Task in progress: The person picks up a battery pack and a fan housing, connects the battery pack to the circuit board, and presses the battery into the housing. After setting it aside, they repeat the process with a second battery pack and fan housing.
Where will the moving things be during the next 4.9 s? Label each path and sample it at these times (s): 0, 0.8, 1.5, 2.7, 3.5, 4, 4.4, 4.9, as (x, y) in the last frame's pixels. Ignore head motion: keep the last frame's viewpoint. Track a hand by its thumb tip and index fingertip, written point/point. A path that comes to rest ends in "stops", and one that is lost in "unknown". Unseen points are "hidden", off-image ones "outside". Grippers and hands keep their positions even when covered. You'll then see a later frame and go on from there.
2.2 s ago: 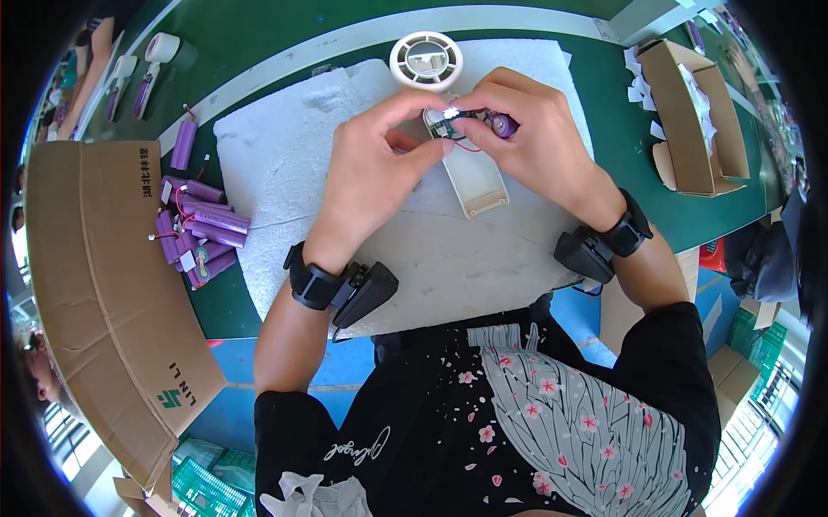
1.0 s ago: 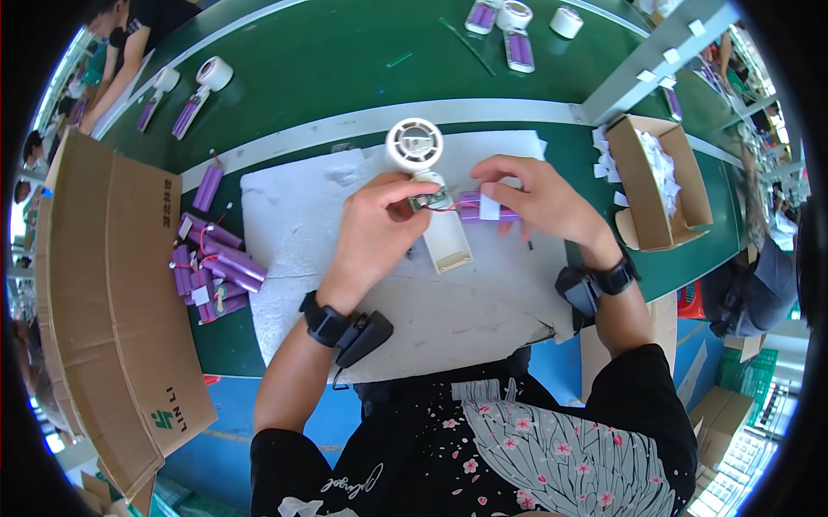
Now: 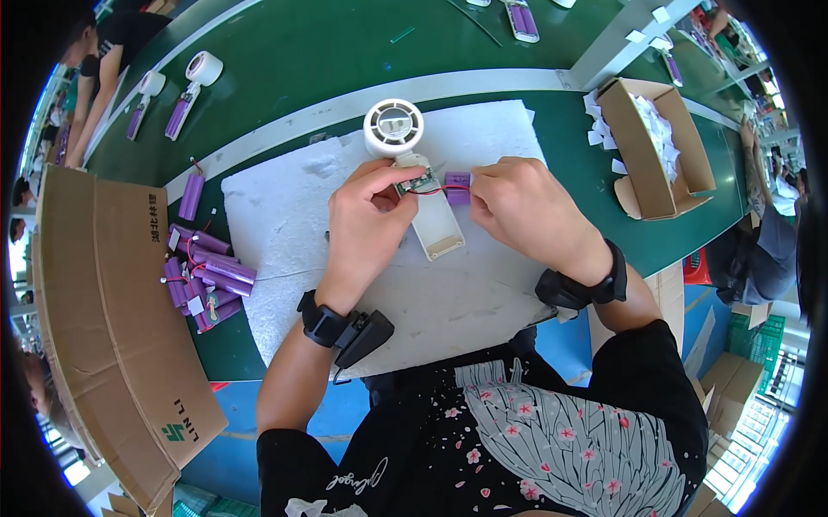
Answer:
white handheld fan housing: (414, 181) (414, 172) (424, 171) (417, 183) (418, 181) (420, 177) (428, 174) (450, 161)
purple battery pack: (461, 189) (456, 181) (479, 179) (482, 213) (446, 228) (444, 220) (452, 218) (470, 204)
left hand: (410, 198)/(419, 171) (410, 193)/(418, 165) (410, 194)/(420, 164) (420, 197)/(421, 170) (406, 199)/(424, 171) (412, 203)/(422, 175) (430, 222)/(424, 178) (432, 209)/(431, 166)
right hand: (482, 197)/(489, 195) (476, 189)/(481, 178) (485, 187)/(468, 149) (507, 259)/(441, 184) (465, 252)/(436, 213) (463, 248)/(439, 215) (457, 250)/(423, 195) (470, 248)/(432, 196)

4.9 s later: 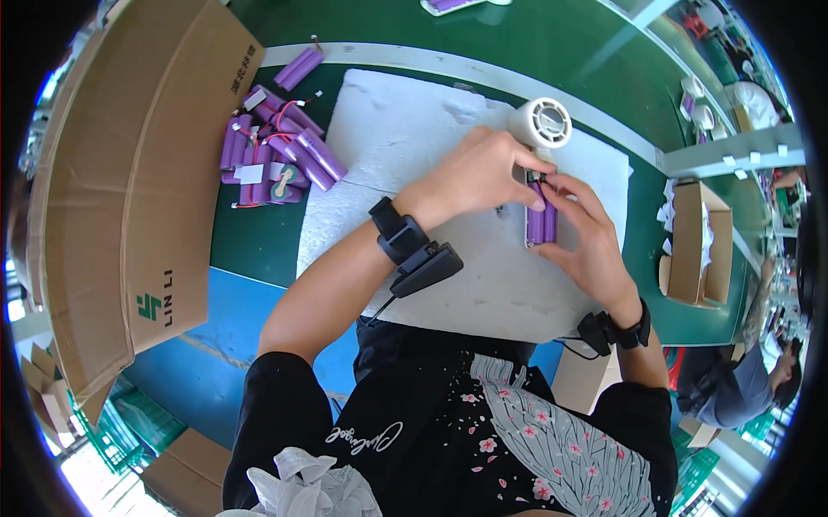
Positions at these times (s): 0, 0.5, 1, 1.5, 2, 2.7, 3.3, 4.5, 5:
white handheld fan housing: (542, 171) (590, 48) stops
purple battery pack: (541, 215) (585, 60) stops
purple battery pack: (269, 193) (269, 193) (268, 183) (577, 159) (568, 164) (574, 169) (565, 161) (576, 159) (574, 155)
left hand: (536, 201)/(553, 166) (435, 132)/(432, 82) (267, 183)/(247, 154) (576, 177)/(587, 128) (578, 164)/(585, 132) (576, 152)/(588, 150) (571, 144)/(581, 141) (582, 167)/(594, 142) (577, 161)/(589, 134)
right hand: (544, 250)/(544, 190) (571, 151)/(577, 125) (561, 161)/(565, 148) (590, 144)/(562, 128) (585, 168)/(574, 128) (588, 173)/(554, 152) (589, 158)/(551, 154) (577, 173)/(560, 193) (580, 169)/(564, 195)

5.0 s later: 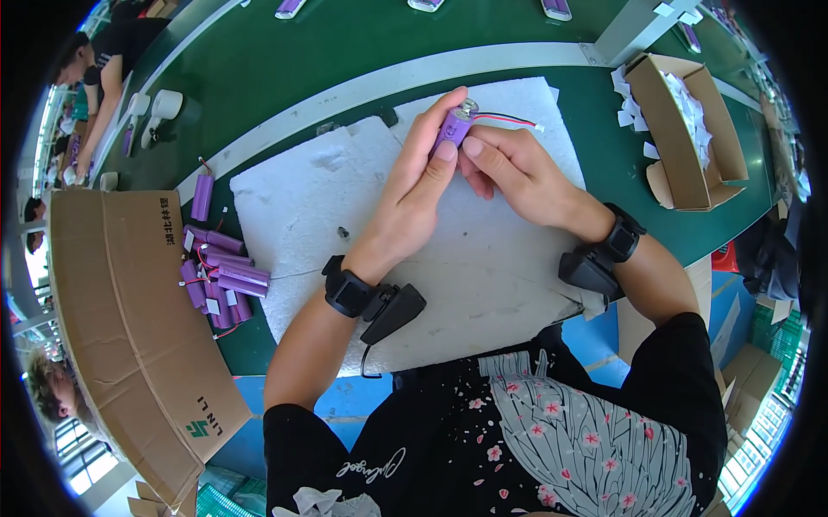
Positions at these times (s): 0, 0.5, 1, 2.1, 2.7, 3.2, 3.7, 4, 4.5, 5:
purple battery pack: (453, 131) (460, 131) (464, 131) (466, 136) (447, 131) (451, 127) (482, 114) (475, 131) (486, 155) (489, 192)
white handheld fan housing: (159, 115) (159, 115) (159, 115) (159, 115) (189, 77) (212, 66) (436, 110) (472, 161) (441, 165) (418, 176)
left hand: (452, 142)/(461, 93) (465, 148)/(466, 95) (471, 152)/(471, 98) (471, 153)/(460, 105) (195, 69)/(175, 65) (209, 87)/(190, 82) (386, 89)/(407, 90) (435, 150)/(426, 134) (430, 179)/(421, 151) (441, 189)/(440, 167)
right hand: (468, 142)/(474, 177) (474, 142)/(474, 170) (483, 146)/(488, 168) (461, 177)/(440, 111) (443, 173)/(430, 125) (442, 159)/(442, 117) (447, 125)/(450, 113) (454, 147)/(459, 123) (473, 166)/(471, 144) (475, 180)/(469, 170)

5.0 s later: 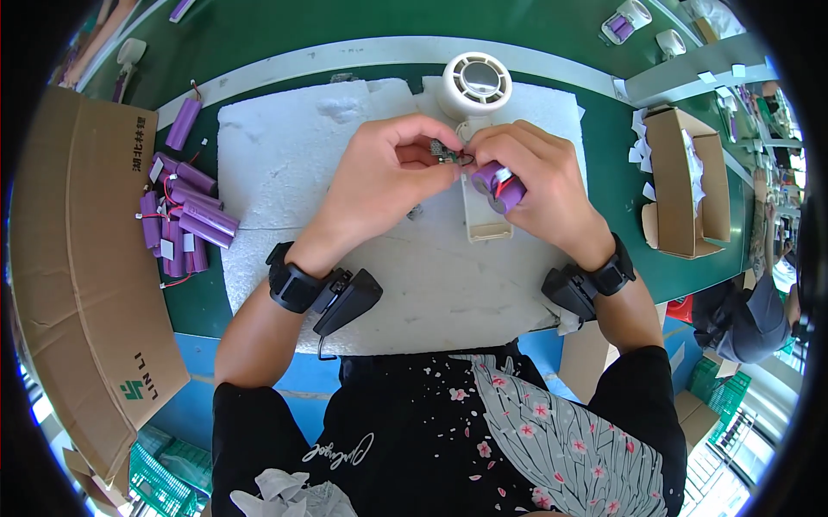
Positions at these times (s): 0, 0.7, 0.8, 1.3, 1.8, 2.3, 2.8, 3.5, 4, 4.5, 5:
purple battery pack: (499, 186) (497, 196) (495, 197) (523, 193) (511, 171) (507, 176) (512, 177) (512, 169) (540, 149) (541, 158) (526, 176)
white handheld fan housing: (480, 142) (473, 157) (470, 159) (472, 171) (467, 170) (464, 168) (456, 170) (440, 177) (469, 167) (461, 152) (449, 157)
left hand: (452, 171)/(456, 149) (467, 182)/(466, 155) (467, 183)/(468, 152) (465, 189)/(472, 139) (455, 191)/(466, 125) (466, 194)/(471, 124) (468, 190)/(473, 122) (466, 188)/(477, 138) (466, 191)/(483, 167) (450, 170)/(463, 144) (451, 167)/(467, 138)
right hand: (486, 171)/(488, 159) (488, 191)/(480, 171) (486, 195)/(478, 172) (488, 182)/(477, 158) (490, 173)/(483, 150) (490, 177)/(484, 155) (494, 178)/(492, 155) (495, 177)/(491, 153) (505, 162)/(514, 153) (492, 161)/(498, 162) (487, 179)/(494, 183)

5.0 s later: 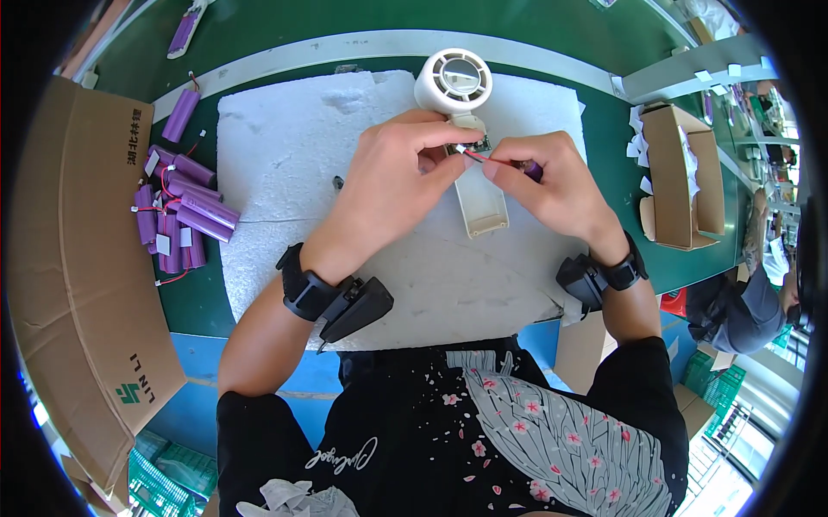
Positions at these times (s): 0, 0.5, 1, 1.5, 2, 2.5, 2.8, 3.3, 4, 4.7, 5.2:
purple battery pack: (530, 169) (527, 179) (519, 191) (529, 169) (526, 164) (522, 161) (535, 193) (541, 175) (473, 200) (467, 186) (484, 197)
left hand: (457, 159)/(474, 131) (461, 163)/(480, 134) (448, 158)/(474, 133) (449, 162)/(482, 136) (453, 168)/(481, 142) (446, 161)/(476, 133) (451, 156)/(475, 128) (450, 155)/(470, 129) (449, 147)/(470, 129) (450, 180)/(468, 133) (473, 193)/(487, 135)
right hand: (492, 172)/(499, 176) (492, 181)/(499, 192) (484, 179)/(489, 179) (489, 160)/(494, 147) (483, 167)/(483, 131) (486, 176)/(483, 127) (564, 242)/(488, 143) (570, 221)/(496, 132) (477, 238)/(471, 177) (463, 224)/(475, 167) (483, 185)/(485, 159)

